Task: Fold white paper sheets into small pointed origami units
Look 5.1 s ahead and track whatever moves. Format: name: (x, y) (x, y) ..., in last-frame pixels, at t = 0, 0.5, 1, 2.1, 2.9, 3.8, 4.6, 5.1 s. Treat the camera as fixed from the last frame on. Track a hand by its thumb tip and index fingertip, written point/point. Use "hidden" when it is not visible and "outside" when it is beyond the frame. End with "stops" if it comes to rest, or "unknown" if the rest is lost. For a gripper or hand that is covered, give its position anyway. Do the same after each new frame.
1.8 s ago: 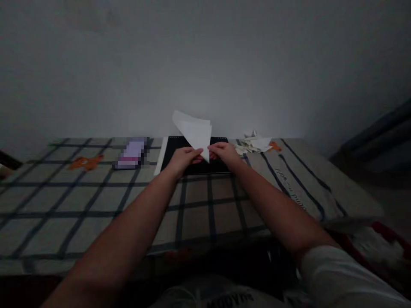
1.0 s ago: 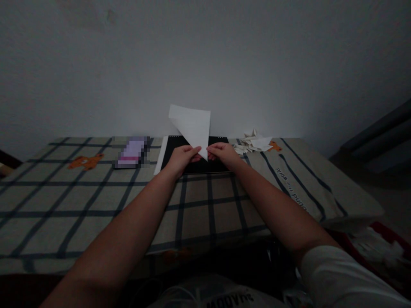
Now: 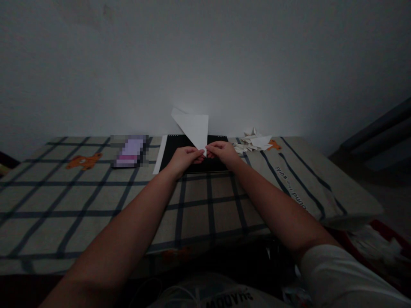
white paper sheet: (195, 127) (193, 124) (193, 120) (198, 122) (196, 126) (197, 129) (199, 131) (199, 135)
left hand: (206, 151)/(203, 155) (205, 151)/(204, 154) (206, 153)/(204, 155) (207, 154)/(205, 157) (204, 149)/(202, 153) (201, 145)/(195, 151) (199, 146)/(193, 150) (196, 144)/(192, 148)

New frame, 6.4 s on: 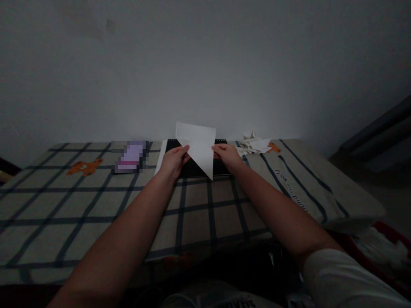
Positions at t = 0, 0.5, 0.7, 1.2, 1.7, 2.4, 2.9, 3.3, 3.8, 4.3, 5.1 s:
white paper sheet: (199, 144) (199, 144) (199, 144) (199, 145) (199, 146) (199, 147) (201, 152) stops
left hand: (189, 146)/(188, 148) (187, 144)/(185, 145) (183, 144)/(182, 145) (180, 144)/(178, 144) (181, 141)/(179, 145) (177, 141)/(175, 143) (206, 167)/(206, 160) (205, 167)/(203, 157) (209, 170)/(200, 154) (210, 168)/(199, 153) (193, 158)/(187, 155)
right hand: (210, 147)/(210, 149) (211, 148)/(209, 149) (211, 148)/(209, 150) (211, 148)/(209, 150) (209, 148)/(209, 150) (211, 149)/(210, 150) (211, 153)/(208, 155) (211, 155)/(207, 149) (210, 168)/(204, 159) stops

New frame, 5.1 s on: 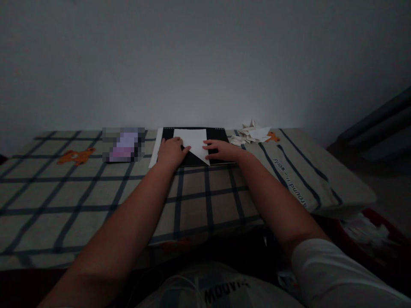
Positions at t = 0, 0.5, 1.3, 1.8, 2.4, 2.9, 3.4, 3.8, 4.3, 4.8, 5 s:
left hand: (190, 147)/(184, 145) (200, 155)/(190, 142) unknown

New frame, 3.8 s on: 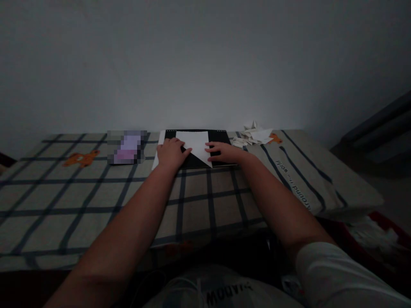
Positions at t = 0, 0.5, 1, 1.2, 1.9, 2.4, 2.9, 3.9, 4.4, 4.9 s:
left hand: (190, 148)/(185, 145) (194, 149)/(180, 141) (186, 146)/(182, 144) (193, 149)/(194, 148) (205, 160)/(192, 143) (199, 155)/(194, 148) (199, 155)/(196, 147) (190, 140)/(190, 135) (187, 142)/(188, 138) (196, 154)/(197, 155)
right hand: (209, 161)/(204, 153) (209, 161)/(204, 153) (208, 161)/(204, 153) (208, 161)/(204, 152) (209, 160)/(204, 152) (206, 158)/(202, 150) (211, 169)/(202, 154) (207, 144)/(209, 140) (206, 160)/(200, 156) (206, 163)/(201, 162)

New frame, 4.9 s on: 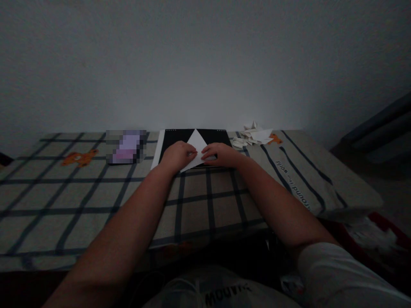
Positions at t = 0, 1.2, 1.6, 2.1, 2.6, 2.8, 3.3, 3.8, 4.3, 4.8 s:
white paper sheet: (196, 147) (203, 148) (203, 147) (205, 149) (207, 150) (205, 151) (204, 151) (200, 154) (200, 155) (194, 153)
left hand: (195, 154)/(196, 155) (196, 148)/(196, 147) (194, 150)/(191, 152) (202, 151)/(202, 147) (199, 157)/(204, 150) (198, 157)/(203, 152) (202, 160)/(205, 153) (196, 154)/(192, 155) (201, 152)/(201, 143) (201, 155)/(199, 145)
right hand: (206, 163)/(201, 162) (211, 145)/(208, 145) (212, 146)/(208, 139) (209, 146)/(209, 146) (210, 150)/(210, 148) (210, 150)/(211, 148) (209, 151)/(207, 151) (205, 156)/(199, 146) (206, 154)/(199, 145) (205, 159)/(198, 148)

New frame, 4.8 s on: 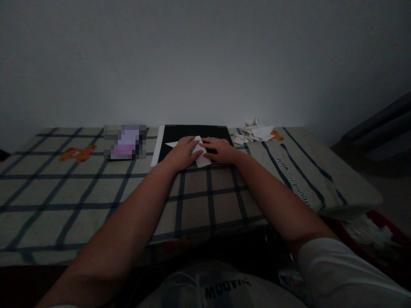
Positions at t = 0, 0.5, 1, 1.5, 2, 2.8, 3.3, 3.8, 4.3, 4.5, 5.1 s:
left hand: (201, 151)/(199, 141) (198, 153)/(200, 141) (204, 158)/(202, 142) (204, 155)/(200, 141) (206, 159)/(199, 142) stops
right hand: (205, 156)/(198, 145) (205, 152)/(198, 142) (206, 153)/(199, 143) (206, 153)/(201, 146) (207, 154)/(200, 148) (210, 163)/(201, 150) (207, 154)/(202, 152) (207, 154)/(203, 153) (208, 155)/(207, 158) (206, 153)/(205, 156) (203, 148)/(202, 150)

